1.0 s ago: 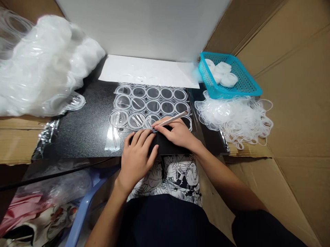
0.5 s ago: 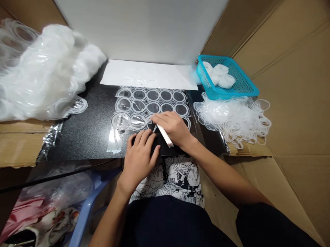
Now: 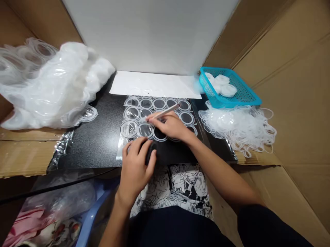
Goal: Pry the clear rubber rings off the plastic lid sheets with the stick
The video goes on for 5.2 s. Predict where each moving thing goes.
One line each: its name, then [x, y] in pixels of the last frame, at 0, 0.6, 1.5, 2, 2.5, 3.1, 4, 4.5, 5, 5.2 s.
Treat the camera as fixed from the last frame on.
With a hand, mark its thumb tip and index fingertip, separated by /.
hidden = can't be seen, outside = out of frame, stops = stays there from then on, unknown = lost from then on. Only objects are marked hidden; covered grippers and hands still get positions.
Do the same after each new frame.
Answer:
thin white stick: [165, 112] [159, 124] [158, 91] [143, 118] [143, 145] [146, 88] [142, 106] [142, 114] [150, 78] [159, 102]
clear round plastic piece: [145, 130] [143, 130] [149, 97] hidden hidden hidden hidden hidden hidden hidden
clear round plastic piece: [129, 128] [129, 128] [129, 128] [126, 128] [127, 128] [130, 101] hidden hidden hidden hidden
clear round plastic piece: [131, 113] [131, 113] [131, 113] [131, 113] [131, 113] [131, 113] [128, 115] [128, 116] [143, 82] hidden
left hand: [154, 150]/[155, 142] [147, 150]/[147, 141] [147, 151]/[149, 142] [133, 149]/[133, 139] [133, 149]/[133, 139] [131, 150]/[133, 142] [137, 135]/[136, 126] [137, 134]/[136, 124] [136, 135]/[135, 127] [137, 134]/[138, 128]
right hand: [151, 115]/[146, 117] [146, 133]/[142, 136] [144, 98]/[140, 100] [128, 130]/[125, 133] [129, 136]/[125, 135] [130, 99]/[127, 101] [129, 117]/[127, 120] [129, 119]/[126, 122] [141, 83]/[138, 86] [144, 109]/[141, 111]

